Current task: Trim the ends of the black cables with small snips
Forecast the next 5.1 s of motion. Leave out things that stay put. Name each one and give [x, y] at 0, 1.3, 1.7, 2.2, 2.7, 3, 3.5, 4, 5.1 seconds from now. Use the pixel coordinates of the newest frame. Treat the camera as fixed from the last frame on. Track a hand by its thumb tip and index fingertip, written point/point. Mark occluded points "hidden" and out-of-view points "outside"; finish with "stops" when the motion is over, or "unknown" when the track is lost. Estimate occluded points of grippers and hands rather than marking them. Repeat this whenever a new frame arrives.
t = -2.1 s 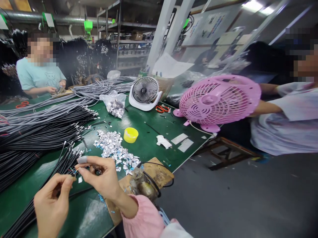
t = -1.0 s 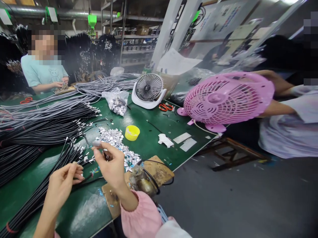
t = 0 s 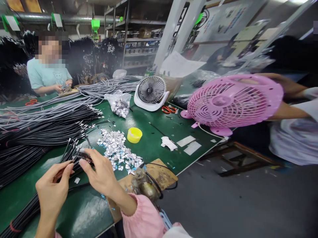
small dark snips: [86, 158] [92, 170] [93, 163] [94, 162] [95, 172] [91, 164] [98, 159] [94, 165] [96, 161]
black cable: [60, 175] [60, 178] [62, 178] [65, 177] [66, 175] [69, 173] [66, 177] [68, 178] [63, 177]
left hand: [72, 164]/[71, 164] [74, 166]/[72, 169] [77, 165]/[75, 171] [81, 166]/[79, 174] [79, 161]/[76, 170] [79, 165]/[79, 156] [81, 166]/[79, 167] [78, 166]/[80, 168] [73, 165]/[76, 168]
right hand: [77, 162]/[77, 152] [78, 165]/[74, 167] [80, 164]/[80, 167] [83, 169]/[90, 176] [94, 159]/[85, 160] [87, 159]/[81, 156] [89, 155]/[86, 156] [85, 164]/[81, 166] [84, 160]/[81, 163]

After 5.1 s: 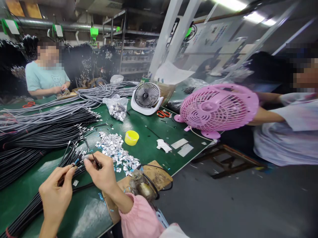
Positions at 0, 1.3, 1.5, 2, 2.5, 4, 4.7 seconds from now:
small dark snips: [96, 163] [96, 164] [91, 174] [91, 172] [93, 172] [94, 159] [87, 178]
black cable: [63, 179] [65, 183] [64, 183] [58, 183] [59, 183] [64, 180] [67, 183]
left hand: [73, 167]/[75, 170] [74, 170]/[77, 173] [74, 170]/[76, 169] [72, 172]/[70, 168] [73, 172]/[72, 167] [78, 170]/[79, 176] [81, 171]/[78, 188]
right hand: [84, 161]/[81, 165] [85, 167]/[85, 172] [81, 173]/[88, 180] [77, 169]/[74, 180] [78, 167]/[79, 181] [77, 164]/[82, 174] [91, 162]/[90, 171]

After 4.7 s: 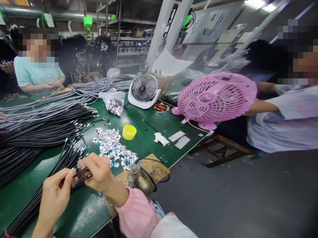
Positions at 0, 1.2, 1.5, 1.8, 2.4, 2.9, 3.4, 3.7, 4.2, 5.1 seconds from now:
small dark snips: [82, 176] [115, 145] [88, 171] [95, 156] [96, 159] [92, 166] [92, 166] [89, 168] [96, 158] [90, 169]
black cable: [62, 182] [58, 184] [59, 184] [63, 181] [54, 184] [62, 181] [59, 182] [58, 183] [61, 183] [53, 184]
left hand: [76, 170]/[74, 187] [74, 171]/[74, 182] [71, 171]/[71, 188] [77, 172]/[76, 178] [64, 169]/[65, 185] [75, 172]/[75, 176] [72, 169]/[72, 175] [70, 169]/[69, 186] [72, 172]/[73, 183] [64, 173]/[67, 170]
right hand: [86, 159]/[86, 168] [92, 143]/[98, 156] [72, 172]/[83, 180] [76, 160]/[86, 172] [79, 161]/[78, 164] [82, 166]/[79, 168] [79, 164]/[76, 167] [78, 168]/[86, 178] [79, 166]/[81, 168] [75, 167]/[72, 180]

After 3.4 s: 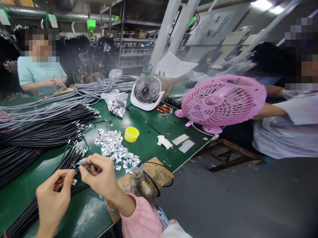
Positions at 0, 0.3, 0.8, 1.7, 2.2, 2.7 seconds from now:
small dark snips: [94, 168] [91, 170] [98, 160] [92, 172] stops
left hand: [73, 171]/[73, 177] [71, 171]/[70, 188] [74, 174]/[74, 186] [65, 174]/[68, 172] stops
right hand: [81, 166]/[78, 169] [80, 170]/[87, 181] [81, 167]/[83, 170] [77, 169]/[73, 182] [78, 169]/[74, 181] [76, 170]/[72, 178]

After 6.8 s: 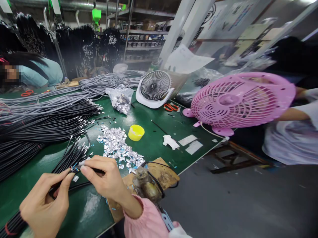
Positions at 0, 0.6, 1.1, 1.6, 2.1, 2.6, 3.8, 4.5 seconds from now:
small dark snips: [97, 171] [97, 170] [90, 174] [93, 175] [97, 155] [93, 171] [101, 166] [102, 170]
black cable: hidden [57, 184] [56, 188] [59, 187] [65, 182] [58, 184] [61, 183] [59, 180]
right hand: [80, 168]/[74, 175] [79, 167]/[76, 172] [70, 176]/[76, 177] [71, 177]/[78, 183] [79, 165]/[90, 174] [81, 165]/[89, 171] [81, 170]/[83, 174] [83, 167]/[83, 172]

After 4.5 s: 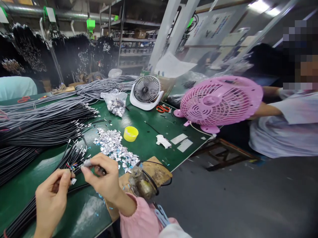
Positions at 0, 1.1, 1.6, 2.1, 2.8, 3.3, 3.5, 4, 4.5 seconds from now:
small dark snips: [98, 170] [95, 169] [98, 153] [97, 151] [93, 161] [93, 167] [92, 170] [86, 169] [92, 173]
black cable: hidden hidden hidden [76, 168] [61, 174] [63, 181] [63, 183] [57, 182] [60, 182]
left hand: [70, 172]/[70, 178] [76, 173]/[76, 180] [72, 169]/[69, 187] [78, 168]/[78, 169] [70, 166]/[72, 164] [73, 170]/[76, 170] [75, 170]/[77, 175] [70, 171]/[71, 177] [71, 169]/[68, 187]
right hand: [81, 168]/[81, 173] [82, 170]/[84, 179] [89, 154]/[90, 159] [86, 147]/[85, 161] [76, 162]/[77, 166] [77, 165]/[76, 166] [79, 167]/[75, 169] [74, 166]/[70, 163] [75, 168]/[71, 168]

